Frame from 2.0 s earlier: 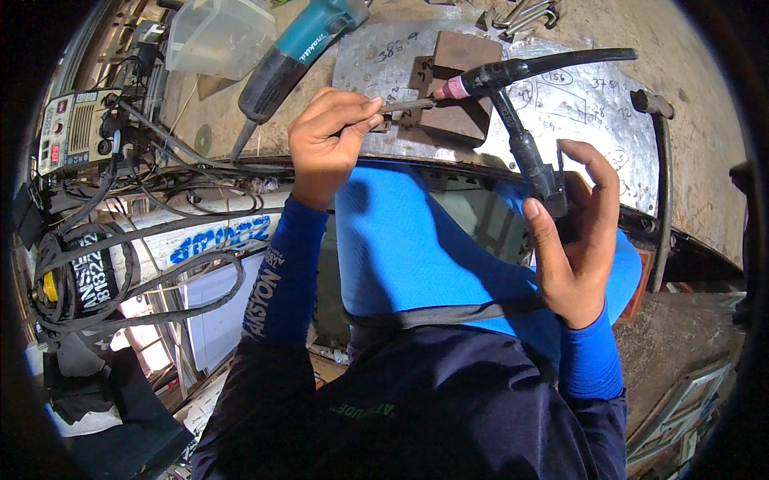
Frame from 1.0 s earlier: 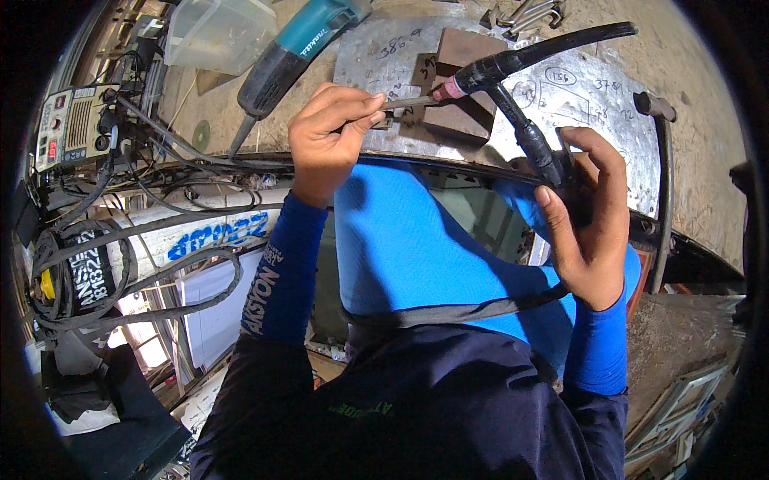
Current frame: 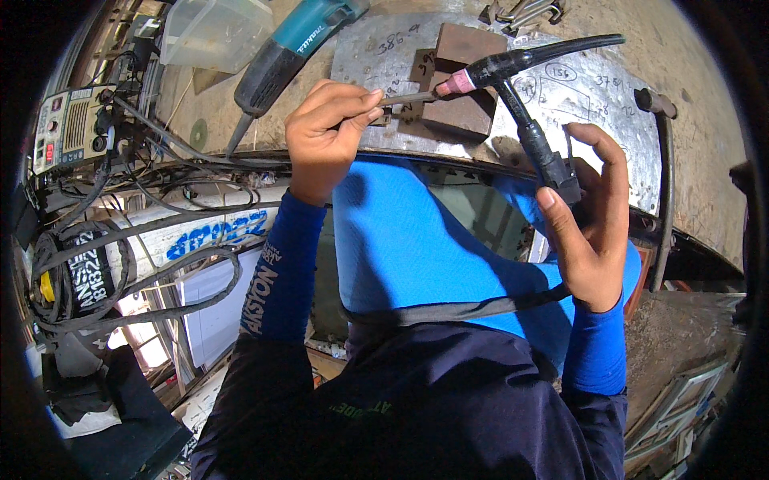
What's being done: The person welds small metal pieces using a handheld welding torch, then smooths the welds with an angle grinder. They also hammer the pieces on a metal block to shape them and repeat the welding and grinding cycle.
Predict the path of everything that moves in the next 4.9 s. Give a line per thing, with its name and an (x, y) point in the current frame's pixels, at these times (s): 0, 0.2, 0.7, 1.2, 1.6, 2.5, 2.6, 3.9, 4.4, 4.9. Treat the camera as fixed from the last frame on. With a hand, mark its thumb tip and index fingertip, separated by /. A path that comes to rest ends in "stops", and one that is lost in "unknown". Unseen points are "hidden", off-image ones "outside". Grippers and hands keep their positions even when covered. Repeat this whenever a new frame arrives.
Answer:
right hand: (543, 193)/(577, 128) (541, 193)/(570, 128) (544, 189)/(570, 128) (547, 190)/(580, 132) (541, 194)/(568, 135) (542, 196)/(573, 138) (541, 196)/(568, 140) (545, 196)/(574, 141) (541, 199)/(563, 145) (546, 196)/(577, 142)

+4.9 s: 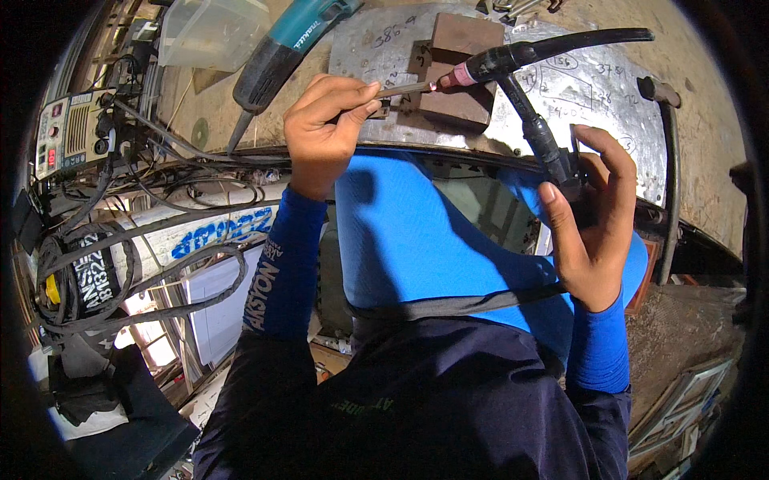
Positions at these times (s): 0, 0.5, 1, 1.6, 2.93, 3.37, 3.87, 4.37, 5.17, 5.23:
black TIG welding torch with pink nozzle: (521, 106) (513, 108) (525, 106) (558, 111) (510, 98) (508, 95) (517, 94) (510, 95) (510, 100) (514, 106)
left hand: (372, 101)/(376, 87) (373, 102)/(376, 89) (374, 103)/(376, 87) (391, 107)/(390, 84) (390, 102)/(396, 89) (390, 100)/(394, 87) (388, 100)/(395, 86) (388, 100)/(395, 86) (388, 103)/(393, 88) (383, 103)/(388, 89)
right hand: (550, 186)/(579, 131) (542, 191)/(567, 135) (547, 189)/(582, 130) (571, 196)/(610, 143) (541, 184)/(574, 119) (539, 181)/(568, 119) (537, 183)/(576, 121) (529, 182)/(564, 119) (534, 186)/(566, 121) (536, 185)/(566, 121)

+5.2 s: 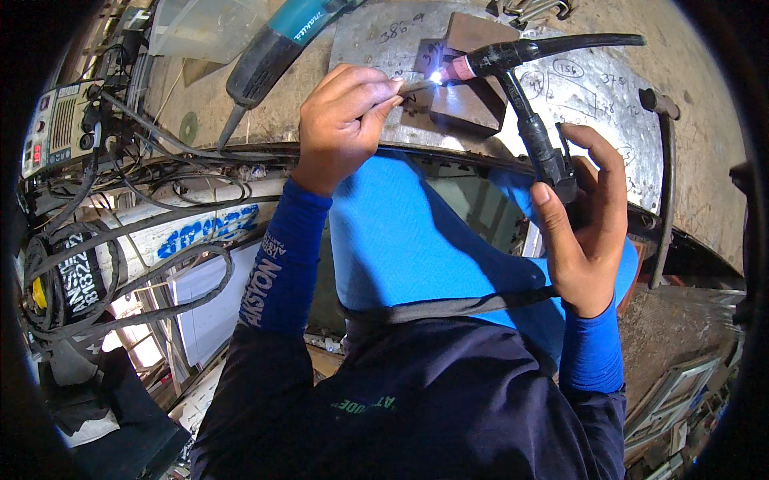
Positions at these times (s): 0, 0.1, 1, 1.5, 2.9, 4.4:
right hand: (539, 188)/(574, 127) (540, 187)/(574, 126) (541, 184)/(578, 126) (547, 181)/(586, 123) (548, 178)/(585, 115) (544, 186)/(581, 125)

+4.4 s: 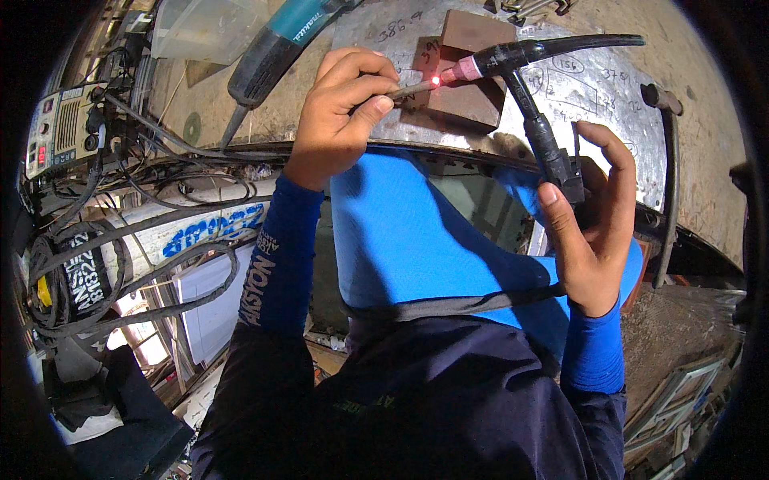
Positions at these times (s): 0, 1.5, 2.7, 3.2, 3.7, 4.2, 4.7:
black TIG welding torch with pink nozzle: (526, 102) (522, 102) (523, 103) (529, 104) (522, 105) (559, 103) (688, 318)
right hand: (545, 187)/(582, 125) (544, 189)/(578, 128) (548, 189)/(573, 130) (548, 190)/(586, 131) (543, 190)/(578, 131) (567, 186)/(605, 135) (683, 329)/(683, 313)

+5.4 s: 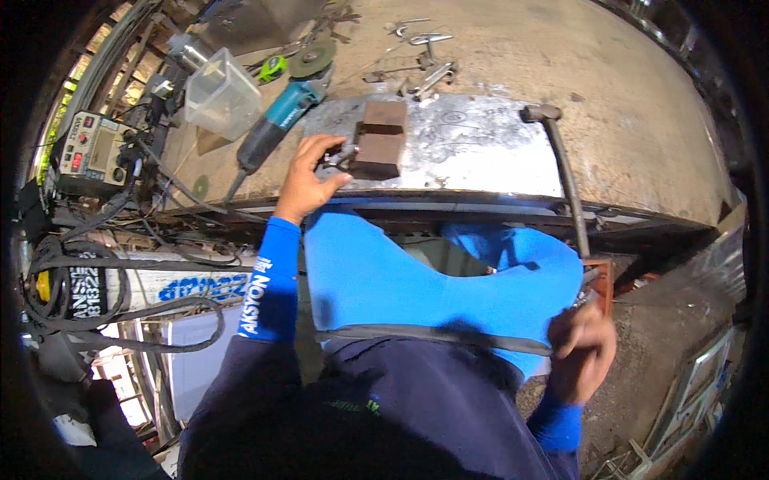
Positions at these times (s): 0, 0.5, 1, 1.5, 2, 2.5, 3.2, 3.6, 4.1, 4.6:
small metal rod piece: (340, 156) (342, 160) (341, 159) (341, 159) (346, 157) (347, 156) (344, 156) (343, 152) (352, 146) (348, 147)
left hand: (346, 178)/(343, 142) (347, 179)/(340, 140) (348, 179)/(340, 138) (347, 178)/(337, 138) (352, 178)/(343, 138) (346, 172)/(336, 134) (338, 165)/(332, 141) (335, 160)/(329, 140) stops
right hand: (587, 349)/(569, 337) outside outside outside (583, 446)/(508, 475) (478, 270)/(489, 262) (475, 261)/(484, 255) stops

